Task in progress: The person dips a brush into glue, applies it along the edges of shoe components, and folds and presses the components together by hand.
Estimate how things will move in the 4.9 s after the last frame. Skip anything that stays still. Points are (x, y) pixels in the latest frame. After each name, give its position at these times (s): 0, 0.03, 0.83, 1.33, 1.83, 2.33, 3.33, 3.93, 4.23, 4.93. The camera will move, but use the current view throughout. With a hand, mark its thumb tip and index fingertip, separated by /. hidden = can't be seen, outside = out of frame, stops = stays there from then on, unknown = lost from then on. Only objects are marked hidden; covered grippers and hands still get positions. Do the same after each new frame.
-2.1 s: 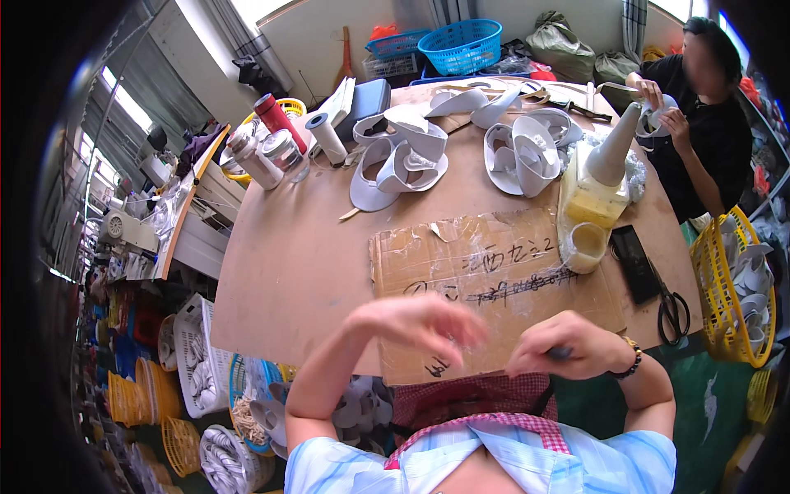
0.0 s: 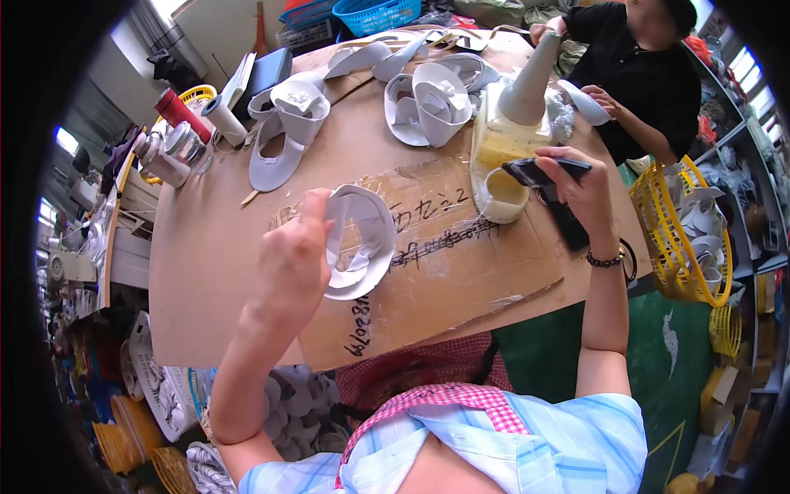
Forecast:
black-handled glue brush: (543, 169) (537, 171) (519, 173) stops
white shoe upper: (358, 242) (358, 242) (361, 270) (358, 271) (355, 271) (353, 275) (343, 277) (348, 275) stops
left hand: (337, 230)/(340, 203) (337, 223)/(340, 198) (355, 244)/(359, 224) (352, 260)/(353, 247) (340, 259)/(340, 246) (344, 259)/(344, 248) stops
right hand: (544, 161)/(538, 158) (535, 163)/(534, 159) (401, 277)/(383, 270) (412, 271)/(403, 263) (382, 252)/(389, 242) (391, 251)/(395, 244) (380, 255)/(382, 246) (392, 249)/(396, 244) (393, 244)/(397, 238) (390, 239)/(405, 239)

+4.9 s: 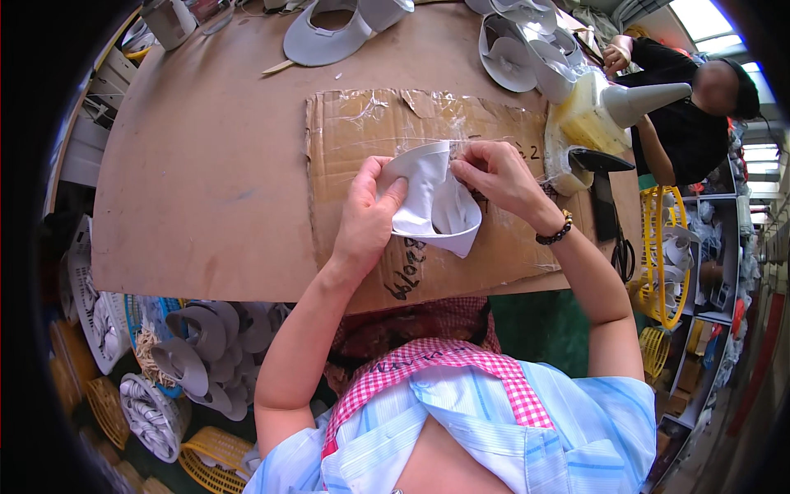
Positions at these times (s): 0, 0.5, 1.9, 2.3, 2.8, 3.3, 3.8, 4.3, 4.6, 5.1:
right hand: (453, 168)/(464, 174) (442, 174)/(454, 169) (460, 186)/(469, 183) (457, 189)/(463, 186) (466, 173)/(480, 175) (452, 198)/(477, 184) (459, 175)/(465, 178) (497, 139)/(503, 142) (466, 202)/(484, 198) (485, 179)/(493, 172)

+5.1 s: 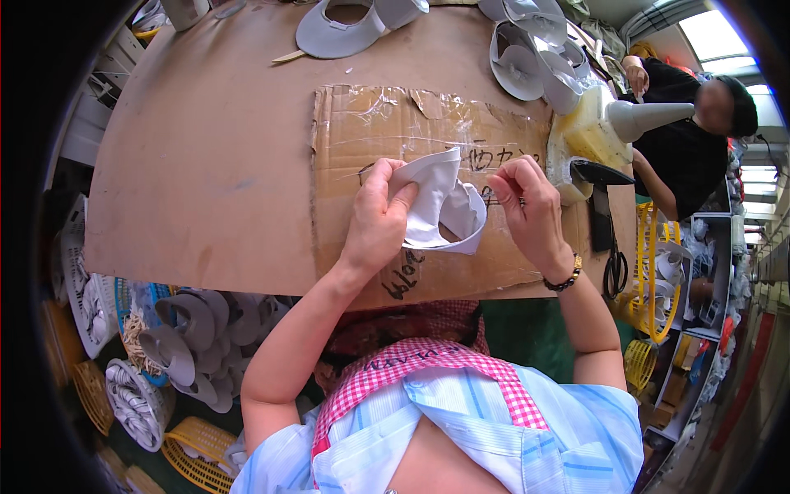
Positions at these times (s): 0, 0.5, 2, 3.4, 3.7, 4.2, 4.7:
white shoe upper: (438, 203) (422, 213) (389, 231) (433, 205) (439, 193) (431, 213) (410, 218)
stack of nested white shoe uppers: (180, 335) (180, 335) (180, 335) (187, 328) (209, 345) (191, 349) (194, 346)
left hand: (411, 184)/(411, 176) (390, 177)/(434, 146) (409, 269)/(413, 252) (209, 332)/(185, 335) (240, 348)/(218, 351) (223, 358)/(184, 366) (206, 377)/(182, 367)
right hand: (487, 186)/(494, 180) (451, 253)/(446, 241) (459, 246)/(452, 236) (470, 246)/(456, 241) (472, 238)/(454, 235) (478, 240)/(452, 232) (462, 248)/(449, 240)

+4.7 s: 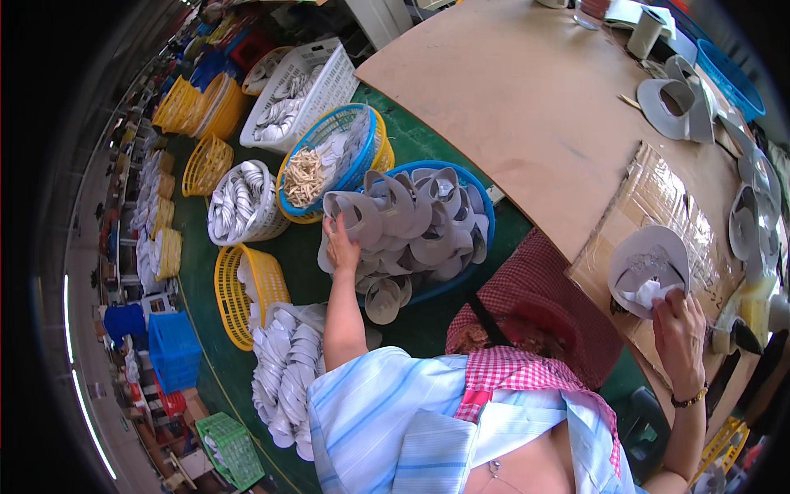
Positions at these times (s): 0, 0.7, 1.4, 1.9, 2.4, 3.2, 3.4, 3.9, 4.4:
black-handled glue brush: (744, 336) (744, 336) (744, 336) (744, 336) (744, 336) (744, 336) (745, 335) (737, 354) (695, 287)
white shoe upper: (649, 269) (628, 270) (648, 244) (659, 248) (640, 248) (642, 249) (663, 213) (707, 263) (710, 276)
stack of nested white shoe uppers: (375, 211) (489, 240) stops
left hand: (352, 240)/(342, 214) (610, 310)/(626, 291) (626, 257)/(625, 246) (635, 242)/(649, 252) (625, 250)/(615, 241) (611, 235)/(610, 218) (634, 213)/(639, 200) (717, 225)/(717, 220) (719, 251)/(720, 247)
right hand: (661, 316)/(661, 303) (652, 334)/(653, 320) (661, 303)/(663, 294) (673, 287)/(676, 280) (646, 303)/(655, 275) (612, 310)/(615, 281) (754, 339)/(763, 353) (750, 367)/(741, 373) (708, 295)/(711, 285)

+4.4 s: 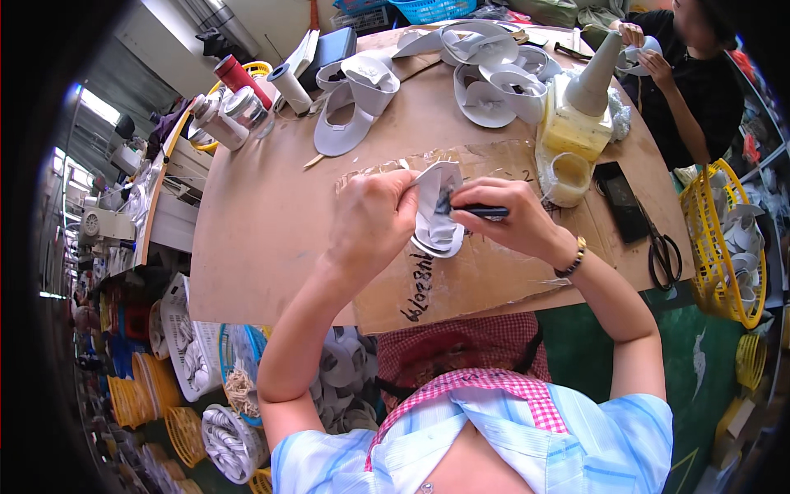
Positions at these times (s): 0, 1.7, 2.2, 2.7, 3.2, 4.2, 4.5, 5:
black-handled glue brush: (475, 209) (473, 221) (491, 237) (467, 259) (585, 209) (442, 247) (521, 173) (409, 110)
white shoe upper: (437, 210) (441, 234) (440, 249) (422, 258) (397, 245) (415, 254) (350, 234) (222, 240)
left hand: (414, 189)/(419, 179) (403, 196)/(416, 187) (410, 228)/(425, 211) (383, 253)/(396, 235) (397, 307)/(405, 288) (434, 317)/(435, 300) (336, 279)/(334, 263) (249, 265)/(234, 251)
right hand: (461, 216)/(459, 205) (463, 232)/(464, 223) (477, 249)/(478, 235) (456, 263)/(461, 256) (586, 201)/(582, 208) (429, 264)/(425, 252) (512, 177)/(499, 156) (383, 104)/(395, 82)

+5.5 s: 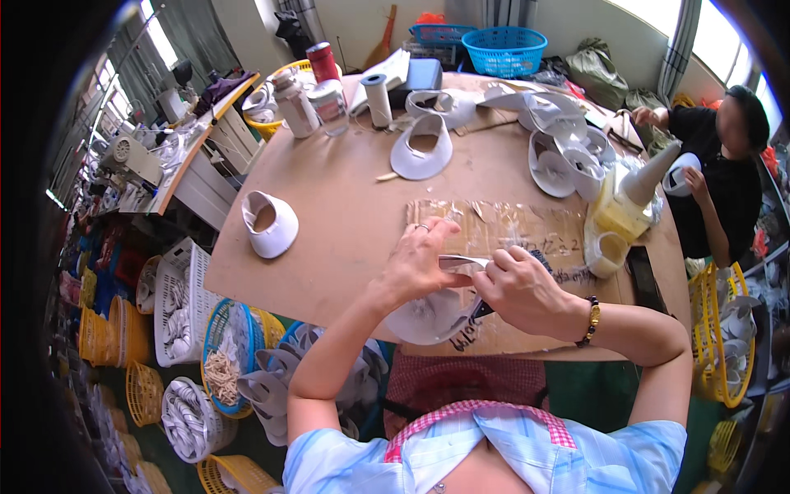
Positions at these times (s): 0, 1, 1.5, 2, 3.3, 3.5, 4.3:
black-handled glue brush: (539, 262) (525, 331) (634, 279) (507, 313) (619, 275) (516, 278) (627, 283)
white shoe upper: (434, 303) (493, 281) (516, 271) (477, 286) (486, 261) (490, 265) (465, 284)
left hand: (464, 278)/(455, 231) (454, 298)/(455, 290) (492, 258)/(488, 260) (436, 300)/(437, 294) (478, 214)/(480, 213) (487, 220)/(492, 220) (448, 339)/(462, 320)
right hand: (495, 293)/(495, 285) (531, 337)/(516, 310) (633, 266)/(631, 271) (502, 316)/(505, 312) (622, 270)/(620, 271) (512, 288)/(508, 275) (629, 274)/(628, 276)

